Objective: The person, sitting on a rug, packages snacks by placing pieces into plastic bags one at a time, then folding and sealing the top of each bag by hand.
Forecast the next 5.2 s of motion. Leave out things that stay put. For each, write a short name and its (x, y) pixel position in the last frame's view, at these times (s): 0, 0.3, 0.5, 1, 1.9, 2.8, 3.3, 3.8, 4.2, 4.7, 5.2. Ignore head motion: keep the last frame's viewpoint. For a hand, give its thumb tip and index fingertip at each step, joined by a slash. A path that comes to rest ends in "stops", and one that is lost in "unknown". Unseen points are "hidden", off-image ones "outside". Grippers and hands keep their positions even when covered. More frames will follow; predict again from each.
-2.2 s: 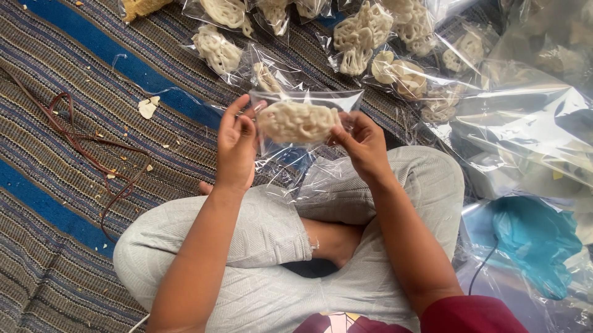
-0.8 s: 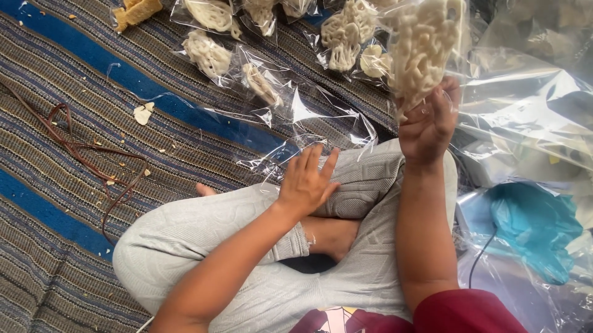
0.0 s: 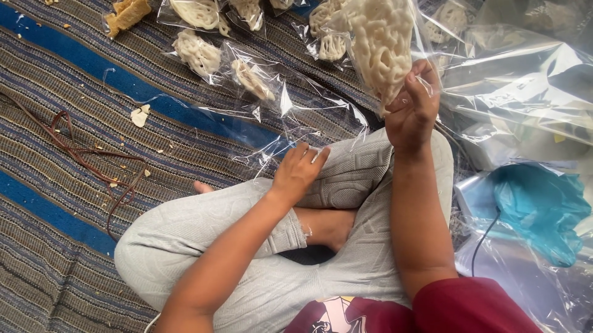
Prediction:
white cracker in clear wrapper: (383, 46) (381, 48) (377, 48) (360, 157) (303, 126) (242, 105) (236, 91) (244, 85) (245, 61) (250, 66) (243, 70)
large clear plastic bag: (283, 116) (282, 115) (281, 113) (271, 118) (259, 127) (249, 122) (258, 117) (258, 107) (263, 106) (261, 108) (258, 110)
cream cracker in clear wrapper: (252, 80) (252, 80) (252, 80) (252, 80) (252, 80) (252, 80) (252, 80) (262, 63) (268, 49) (268, 53) (263, 56)
left hand: (303, 168)/(326, 148) (306, 147)/(310, 156) (295, 145)/(305, 145) (276, 141)/(280, 141) (303, 151)/(313, 142) (305, 171)/(317, 166) (247, 141)/(237, 125) (265, 155)/(219, 141) (260, 158)/(221, 142) (246, 160)/(235, 148) (254, 163)/(226, 150)
right hand: (406, 78)/(412, 74) (404, 78)/(410, 73) (401, 79)/(409, 75) (399, 155)/(386, 139) (332, 149)/(342, 115) (271, 119)/(260, 103) (266, 102)/(268, 92) (267, 104)/(288, 79) (259, 92)/(279, 73) (272, 79)/(284, 64) (255, 92)/(270, 78)

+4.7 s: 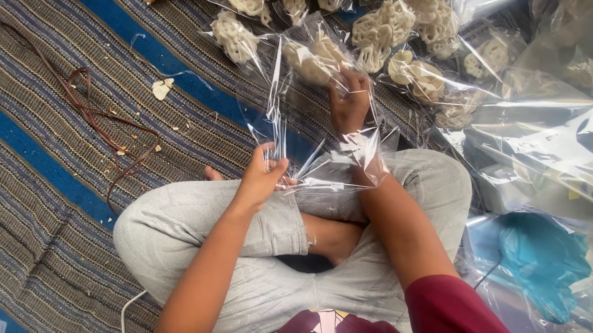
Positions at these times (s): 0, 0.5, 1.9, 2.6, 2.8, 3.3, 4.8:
white cracker in clear wrapper: (307, 65) (301, 65) (297, 84) (299, 82) (298, 95) stops
white cracker in clear wrapper: (233, 38) (233, 38) (233, 38) (233, 38) (233, 38) (233, 38) (315, 140)
large clear plastic bag: (313, 111) (308, 112) (301, 125) (320, 126) (318, 127) (312, 135) (306, 141)
cream cracker in clear wrapper: (331, 56) (330, 58) (323, 86) stops
left hand: (286, 160)/(274, 145) (291, 164)/(262, 145) (302, 117)/(293, 97) (317, 105)/(305, 87) (316, 105)/(304, 86) (279, 72)/(283, 81) (276, 140)/(264, 107)
right hand: (323, 82)/(338, 70) (303, 92)/(321, 80) (309, 101)/(326, 90) (324, 135)/(341, 97) (318, 150)/(337, 121) (368, 219)/(361, 206) (353, 127)/(356, 118)

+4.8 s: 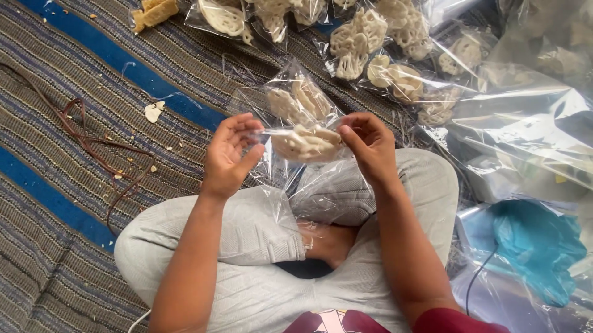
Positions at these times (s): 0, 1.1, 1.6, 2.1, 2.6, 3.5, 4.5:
white cracker in clear wrapper: (306, 144) (297, 152) (292, 154) (264, 144) (271, 155) (301, 134) (299, 146)
left hand: (265, 147)/(252, 116) (287, 151)/(286, 150) (264, 151)/(267, 155) (218, 143)/(222, 146) (202, 126)/(207, 129) (265, 164)/(264, 137) (246, 149)/(250, 143)
right hand: (338, 129)/(341, 119) (296, 153)/(295, 146) (301, 149)/(301, 150) (324, 134)/(327, 134) (330, 142)/(322, 122) (348, 132)/(348, 119) (341, 130)/(338, 126)

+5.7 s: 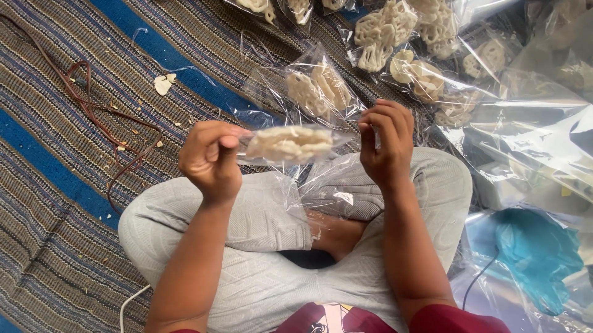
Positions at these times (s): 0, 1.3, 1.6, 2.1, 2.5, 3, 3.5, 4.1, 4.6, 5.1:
white cracker in clear wrapper: (289, 144) (456, 80) (460, 79) (478, 146) (384, 190) (346, 154) (314, 137) (281, 96) (277, 89) (278, 92)
large clear plastic bag: (310, 137) (317, 134) (317, 133) (317, 126) (312, 119) (312, 122) (307, 122) (297, 123) stops
left hand: (231, 141)/(236, 134) (371, 203)/(351, 162) (376, 217)/(356, 170) (318, 164)/(330, 168) (331, 161)/(342, 152) (348, 176)/(358, 170) (354, 199)/(358, 199) (341, 193)/(363, 187) (340, 208)/(371, 193) (268, 148)/(255, 117)
right hand: (363, 122)/(361, 121) (444, 105)/(458, 88) (440, 103)/(454, 86) (453, 177)/(463, 147) (379, 218)/(391, 211) (350, 181)/(366, 176) (316, 167)/(330, 153) (299, 123)/(304, 97) (301, 120)/(298, 93) (300, 120)/(294, 100)

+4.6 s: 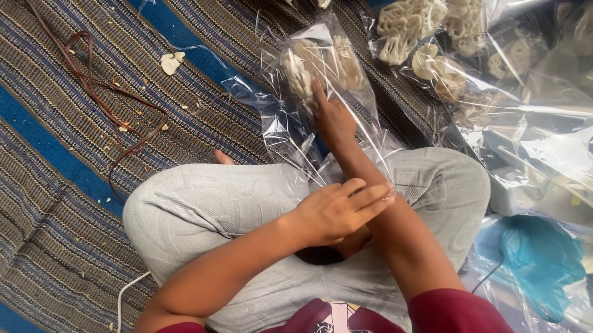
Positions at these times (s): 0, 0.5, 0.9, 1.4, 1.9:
white cracker in clear wrapper: (297, 78) (296, 80) (291, 80) (285, 84) (285, 84)
large clear plastic bag: (315, 116) (308, 117) (303, 116) (301, 115) (298, 119)
left hand: (353, 208)/(390, 196) (278, 138)/(266, 104) (268, 135)/(257, 109) (267, 126)/(255, 101) (262, 126)/(254, 104)
right hand: (313, 111)/(312, 82) (311, 111)/(307, 90) (314, 108)/(322, 81) (324, 103)/(346, 99) (325, 95)/(333, 91)

